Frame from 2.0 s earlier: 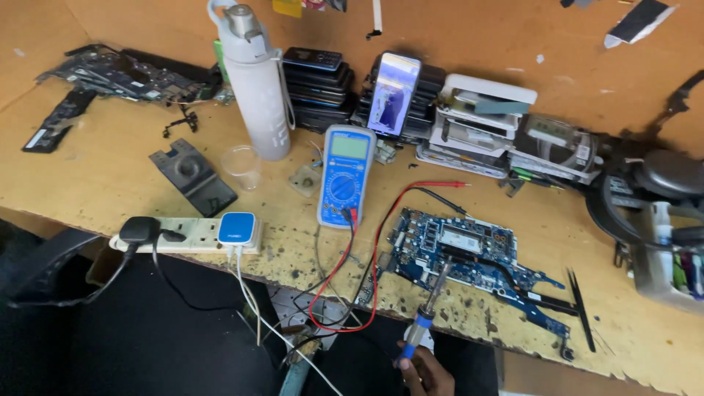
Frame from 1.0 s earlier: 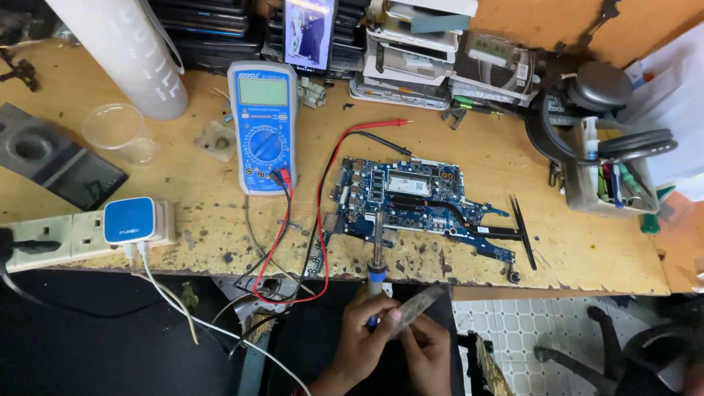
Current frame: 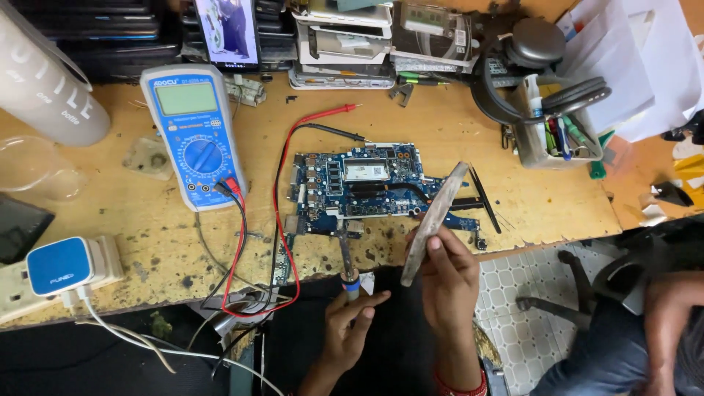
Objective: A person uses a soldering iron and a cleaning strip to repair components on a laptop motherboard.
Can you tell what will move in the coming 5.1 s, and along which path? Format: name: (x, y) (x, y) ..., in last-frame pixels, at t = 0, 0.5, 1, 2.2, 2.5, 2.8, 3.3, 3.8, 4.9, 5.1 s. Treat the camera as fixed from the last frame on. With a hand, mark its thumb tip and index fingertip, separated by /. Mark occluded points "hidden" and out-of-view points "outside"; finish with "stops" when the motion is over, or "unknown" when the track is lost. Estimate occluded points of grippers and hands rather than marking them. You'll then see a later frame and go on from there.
soldering iron with blue and grey handle: (351, 284) (345, 279) (346, 276) (343, 272) (343, 274) (342, 274) (341, 275) (340, 272) stops
flat grey file-like cleaning strip: (433, 223) (432, 207) (441, 224) (391, 213) (385, 223) (406, 216) (397, 216) (433, 208) (436, 199) (438, 199)
left hand: (371, 307)/(386, 293) (365, 303)/(376, 282) (363, 294)/(377, 281) (350, 299)/(372, 287) (350, 299)/(372, 285) (349, 302)/(370, 286) (347, 303)/(370, 287) (345, 302)/(369, 290) (328, 294)/(340, 331) (325, 289)/(331, 329)
right hand: (432, 243)/(424, 220) (439, 228)/(441, 198) (441, 229)/(441, 223) (393, 222)/(393, 203) (384, 223)/(375, 210) (404, 215)/(392, 202) (390, 220)/(368, 209) (423, 208)/(412, 200) (429, 201)/(423, 191) (440, 208)/(443, 195)

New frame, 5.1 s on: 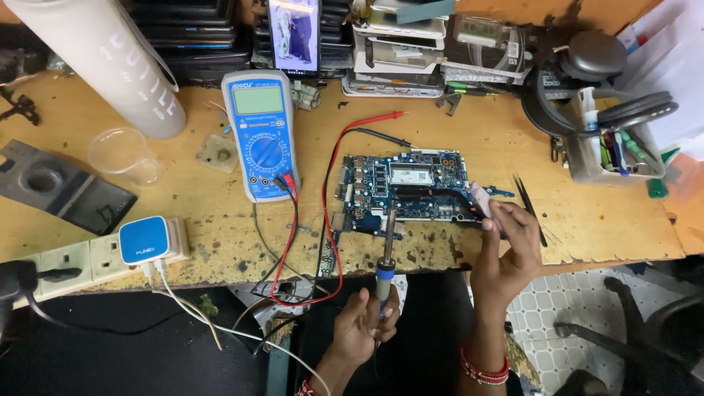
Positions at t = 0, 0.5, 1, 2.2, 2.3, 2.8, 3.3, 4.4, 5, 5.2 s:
soldering iron with blue and grey handle: (385, 273) (386, 271) (390, 279) (391, 284) (392, 283) (393, 284) (392, 282) stops
flat grey file-like cleaning strip: (488, 208) (500, 229) (485, 226) (537, 268) (538, 266) (539, 266) (534, 244) (462, 237) (463, 229) (461, 221)
left hand: (365, 289)/(368, 329) (375, 288)/(380, 285) (382, 288)/(397, 304) (386, 294)/(397, 308) (387, 294)/(397, 308) (388, 294)/(399, 308) (383, 291)/(396, 312) (386, 295)/(401, 305) stops
right hand: (490, 217)/(494, 204) (516, 228)/(501, 214) (500, 231)/(494, 207) (543, 265)/(551, 256) (544, 264)/(550, 255) (544, 263)/(550, 255) (538, 250)/(537, 242) (456, 248)/(462, 229) (464, 239)/(462, 223) (463, 229)/(461, 213)

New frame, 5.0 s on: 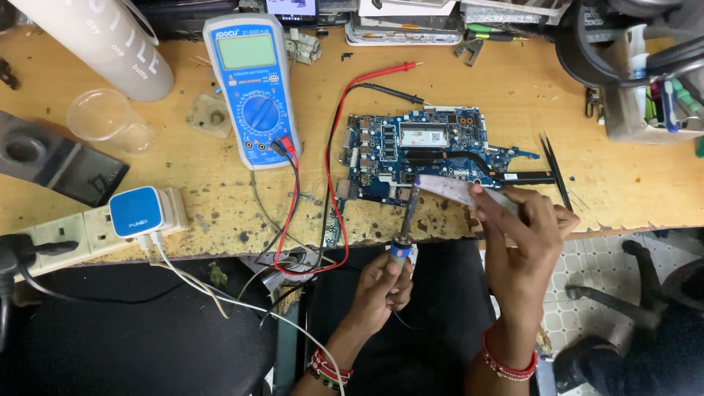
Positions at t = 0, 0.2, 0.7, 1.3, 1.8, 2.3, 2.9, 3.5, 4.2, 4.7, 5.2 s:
flat grey file-like cleaning strip: (479, 196) (477, 187) (466, 191) (457, 192) (451, 192) (458, 189) (544, 185) (465, 196) (473, 198) (493, 191) (458, 191)
left hand: (393, 267)/(408, 273) (389, 267)/(405, 276) (382, 268)/(401, 282) (378, 265)/(396, 286) (380, 266)/(397, 286) (380, 265)/(396, 285) (382, 269)/(399, 290) (383, 267)/(398, 289) stops
right hand: (479, 206)/(478, 189) (478, 195)/(477, 177) (462, 196)/(466, 181) (450, 197)/(453, 180) (446, 199)/(451, 181) (454, 195)/(461, 181) (544, 198)/(566, 186) (462, 206)/(470, 191) (471, 207)/(479, 195) (490, 198)/(497, 190) (456, 197)/(464, 187)

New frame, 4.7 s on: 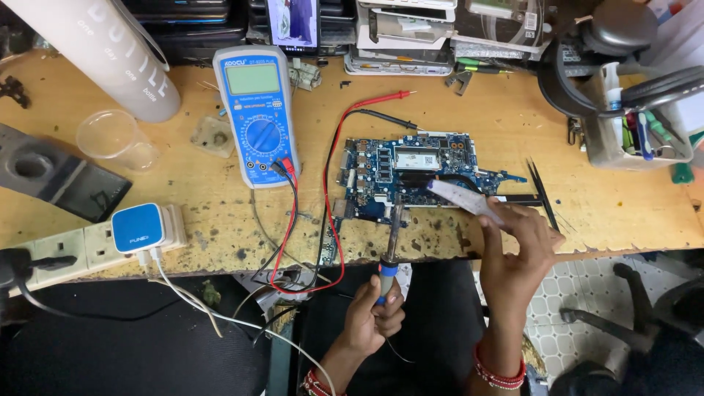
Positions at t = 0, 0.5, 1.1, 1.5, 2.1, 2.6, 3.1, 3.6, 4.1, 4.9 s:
flat grey file-like cleaning strip: (484, 209) (451, 208) (442, 213) (484, 205) (439, 208) (459, 213) (427, 210) (427, 215) (430, 226) (467, 203)
left hand: (375, 278)/(390, 302) (375, 279)/(390, 303) (376, 280)/(391, 303) (374, 279)/(389, 303) (374, 280)/(389, 303) (374, 280)/(390, 303) (377, 282)/(393, 304) (378, 283)/(394, 304) (379, 283)/(396, 303) (382, 281)/(407, 293)
right hand: (481, 215)/(488, 208) (449, 214)/(456, 205) (445, 222)/(448, 208) (479, 213)/(482, 209) (441, 216)/(447, 198) (464, 226)/(469, 205) (440, 228)/(433, 204) (438, 236)/(434, 209) (444, 244)/(441, 217) (473, 226)/(478, 201)

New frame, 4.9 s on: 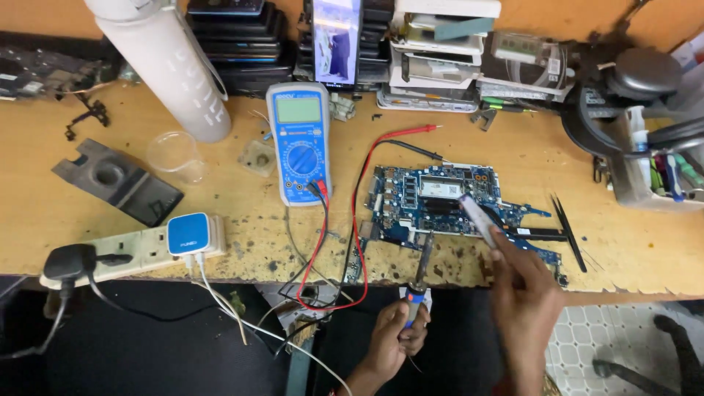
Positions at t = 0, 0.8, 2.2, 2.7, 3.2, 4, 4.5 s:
soldering iron with blue and grey handle: (416, 295) (418, 297) (444, 318) (461, 324) (443, 315) (421, 304) (418, 304)
flat grey file-like cleaning strip: (489, 231) (484, 240) (551, 243) (554, 243) (556, 243) (488, 274) (482, 264)
left hand: (403, 302)/(427, 318) (421, 311)/(432, 312) (436, 312)/(439, 318) (454, 310)/(442, 326) (446, 304)/(448, 316) (422, 317)/(428, 325) (419, 317)/(424, 328)
right hand: (495, 253)/(500, 230) (491, 266)/(497, 239) (526, 261)/(554, 248) unknown

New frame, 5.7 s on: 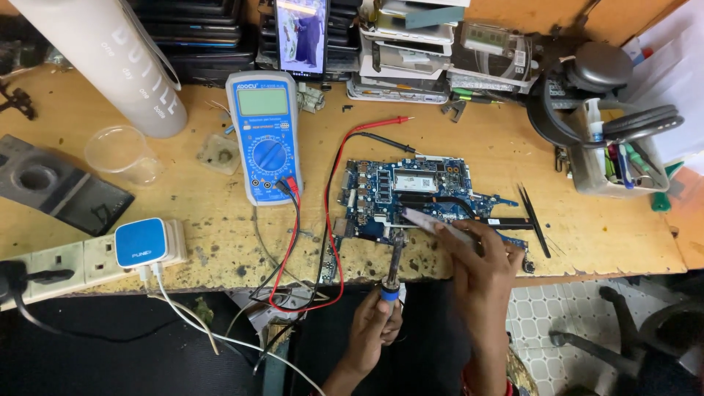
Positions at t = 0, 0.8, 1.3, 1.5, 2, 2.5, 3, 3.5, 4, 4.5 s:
flat grey file-like cleaning strip: (445, 231) (433, 233) (438, 227) (431, 240) (430, 238) (456, 238) (434, 240) (438, 240) (462, 235) (457, 233)
right hand: (457, 245)/(441, 225) (440, 245)/(427, 227) (444, 238)/(430, 220) (437, 250)/(427, 236) (440, 247)/(422, 234) (458, 247)/(439, 231) (446, 254)/(425, 235) (445, 251)/(429, 235) (470, 248)/(459, 231) (472, 256)/(447, 230)

